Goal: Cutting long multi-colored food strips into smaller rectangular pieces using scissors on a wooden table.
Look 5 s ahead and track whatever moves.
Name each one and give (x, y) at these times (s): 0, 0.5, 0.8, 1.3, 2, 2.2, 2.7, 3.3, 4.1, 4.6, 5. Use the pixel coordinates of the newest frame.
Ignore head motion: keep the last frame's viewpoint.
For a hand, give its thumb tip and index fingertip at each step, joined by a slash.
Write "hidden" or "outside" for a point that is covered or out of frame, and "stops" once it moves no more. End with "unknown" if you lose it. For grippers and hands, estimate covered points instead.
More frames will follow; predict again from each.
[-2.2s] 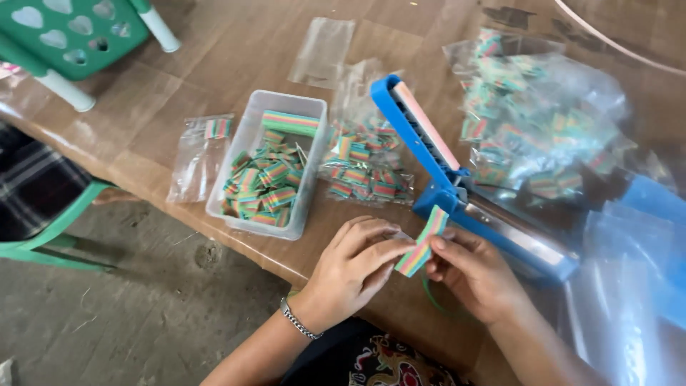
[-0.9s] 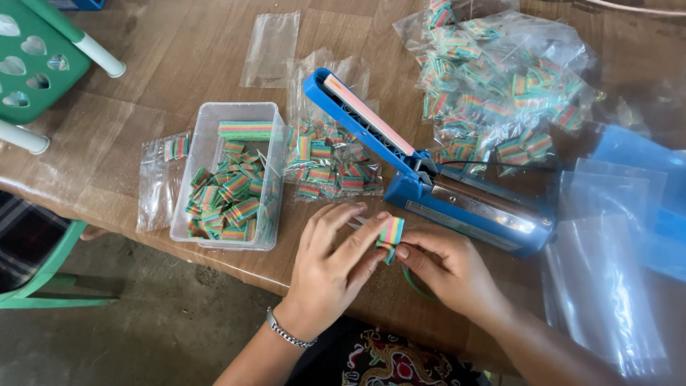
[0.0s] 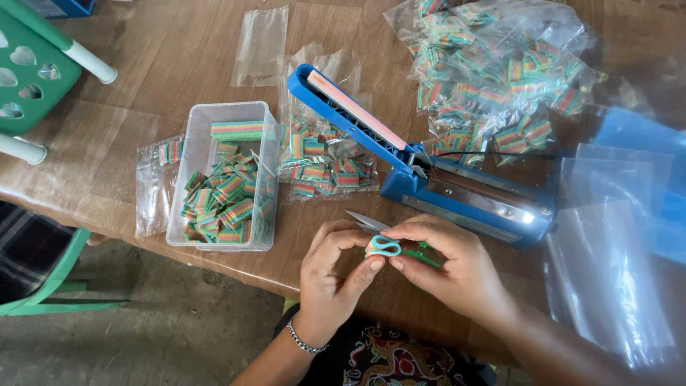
green-handled scissors: (401, 241) (401, 241) (401, 241) (401, 241) (401, 241) (401, 241) (401, 241) (401, 241) (402, 241) (413, 252) (433, 303)
rainbow candy strip: (383, 247) (383, 255) (382, 258) (384, 257) (382, 266) (380, 268) (383, 271) (377, 266) (352, 255) (332, 262) (330, 241)
left hand: (378, 258)/(372, 243) (380, 263)/(378, 243) (380, 266)/(374, 251) (380, 263)/(376, 240) (377, 276)/(378, 254) (374, 276)/(378, 256) (376, 277)/(378, 266) (375, 273)/(377, 254) (352, 265)/(352, 252) (323, 267)/(328, 254) (318, 247)/(327, 235)
right hand: (392, 259)/(385, 235) (390, 263)/(387, 242) (385, 271)/(382, 246) (384, 270)/(390, 251) (382, 283)/(388, 261) (383, 281)/(385, 261) (382, 282)/(386, 272) (382, 280)/(387, 266) (433, 290)/(430, 242) (450, 286)/(436, 262) (498, 359)/(432, 346)

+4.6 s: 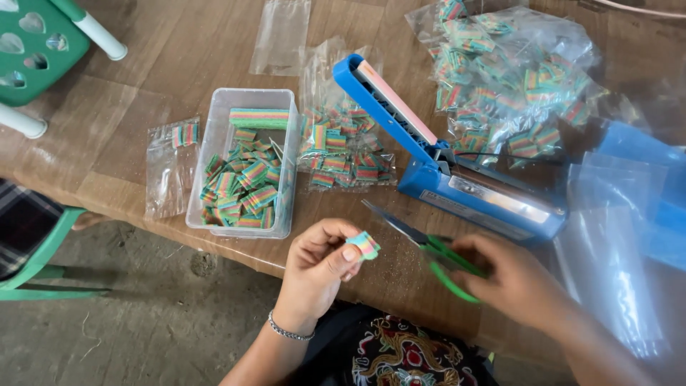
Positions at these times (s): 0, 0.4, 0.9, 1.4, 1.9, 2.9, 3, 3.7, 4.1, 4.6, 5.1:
green-handled scissors: (427, 244) (459, 289) (450, 315) (442, 311) (438, 310) (458, 231) (452, 234) (469, 313) (470, 316) (456, 319) (465, 301)
rainbow candy strip: (363, 246) (360, 226) (377, 241) (393, 258) (393, 258) (411, 258) (408, 256) (387, 252) (396, 262) (393, 277) (386, 265)
left hand: (355, 250)/(358, 238) (349, 231)/(356, 220) (367, 248)/(372, 234) (386, 264)/(386, 249) (389, 262)/(389, 248) (410, 274)/(408, 251) (407, 268)/(405, 256) (385, 259)/(392, 249) (394, 270)/(399, 260) (391, 284)/(397, 275) (381, 268)/(385, 260)
right hand: (463, 277)/(449, 255) (528, 338)/(453, 330) (523, 366)/(443, 324) (477, 352)/(438, 340) (447, 344)/(436, 341) (416, 271)/(420, 259) (415, 273)/(418, 259) (515, 359)/(464, 331) (521, 360)/(465, 345) (481, 355)/(467, 352) (487, 341)/(474, 338)

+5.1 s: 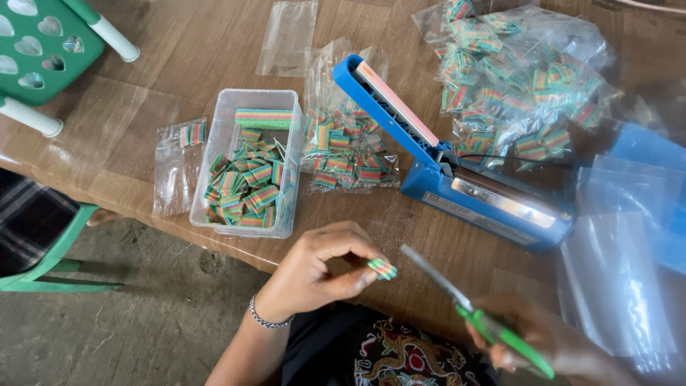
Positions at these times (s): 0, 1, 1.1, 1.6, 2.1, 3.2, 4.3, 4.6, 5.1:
green-handled scissors: (466, 307) (459, 250) (457, 250) (443, 247) stops
rainbow candy strip: (264, 118) (264, 118) (264, 118) (264, 118) (272, 119) (246, 71) (428, 252) (430, 248) (429, 245)
left hand: (378, 272)/(382, 264) (243, 181)/(228, 189) (230, 169)/(227, 168) (238, 125)/(247, 123) (235, 124)/(247, 123) (229, 89)/(236, 91) (403, 279)/(406, 269) (414, 271)/(402, 264) (406, 263)/(399, 258)
right hand: (487, 349)/(475, 344) (455, 289)/(474, 277) (457, 282)/(475, 274) (459, 271)/(472, 254) (460, 270)/(471, 252) (462, 270)/(475, 250) (426, 250)/(418, 253) (426, 258)/(412, 257) (413, 272)/(410, 252)

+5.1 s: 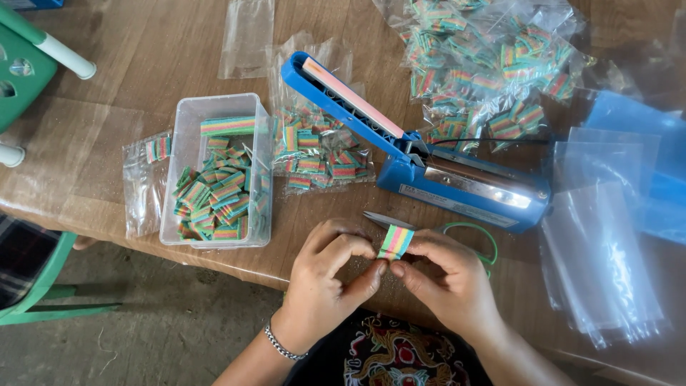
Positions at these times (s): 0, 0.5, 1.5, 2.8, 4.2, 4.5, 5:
rainbow candy strip: (394, 243) (399, 244) (398, 267) (410, 281) (417, 277) (418, 277) (409, 269)
left hand: (381, 260)/(372, 257) (388, 261)/(396, 236) (385, 277)/(379, 264) (398, 291)/(389, 278) (406, 289)/(407, 268) (406, 287)/(409, 268) (400, 282)/(396, 265)
right hand: (391, 268)/(386, 248) (396, 276)/(415, 228) (394, 288)/(394, 257) (410, 297)/(409, 275) (413, 291)/(419, 275) (413, 293)/(420, 275) (425, 306)/(431, 248)

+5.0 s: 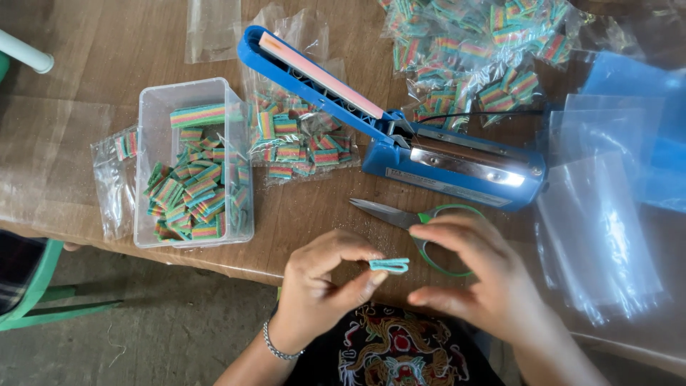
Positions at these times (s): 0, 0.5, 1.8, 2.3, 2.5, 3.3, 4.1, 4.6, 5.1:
green-handled scissors: (414, 222) (422, 222) (466, 241) (471, 249) (478, 249) (491, 254) (489, 241) (460, 329) (454, 319)
rainbow candy strip: (389, 265) (361, 237) (399, 275) (406, 283) (409, 278) (416, 283) (395, 267) (388, 242) (396, 256)
left hand: (385, 275)/(381, 257) (346, 245)/(351, 233) (394, 295)/(385, 277) (402, 297)/(391, 278) (401, 305)/(395, 272) (402, 291)/(400, 276) (392, 272)/(393, 262) (375, 247)/(381, 239) (385, 261)/(388, 250)
right hand: (414, 296)/(418, 235) (455, 257)/(453, 227) (417, 285)/(414, 257) (418, 284)/(420, 270) (422, 280)/(424, 268) (428, 287)/(434, 278) (439, 304)/(435, 278) (508, 366)/(446, 363) (498, 351)/(430, 335)

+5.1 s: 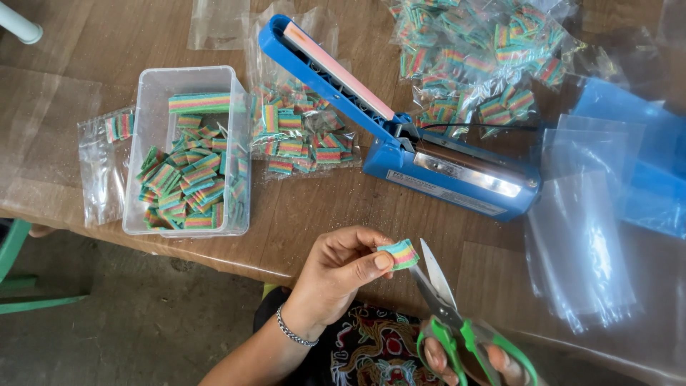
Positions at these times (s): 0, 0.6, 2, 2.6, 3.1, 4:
green-handled scissors: (452, 320) (451, 318) (477, 290) (480, 329) (465, 333) (448, 332)
rainbow candy strip: (398, 255) (399, 259) (375, 252) (391, 271) (386, 294) (381, 303)
left hand: (387, 260)/(390, 250) (392, 265)/(393, 252) (372, 263)/(376, 247) (384, 282)/(388, 269) (383, 302)/(386, 293) (374, 306)/(377, 300)
right hand: (494, 352)/(424, 335) (476, 351)/(449, 363) (517, 351)/(456, 330) (543, 374)/(483, 333) (505, 365)/(463, 337) (471, 372)/(456, 350)

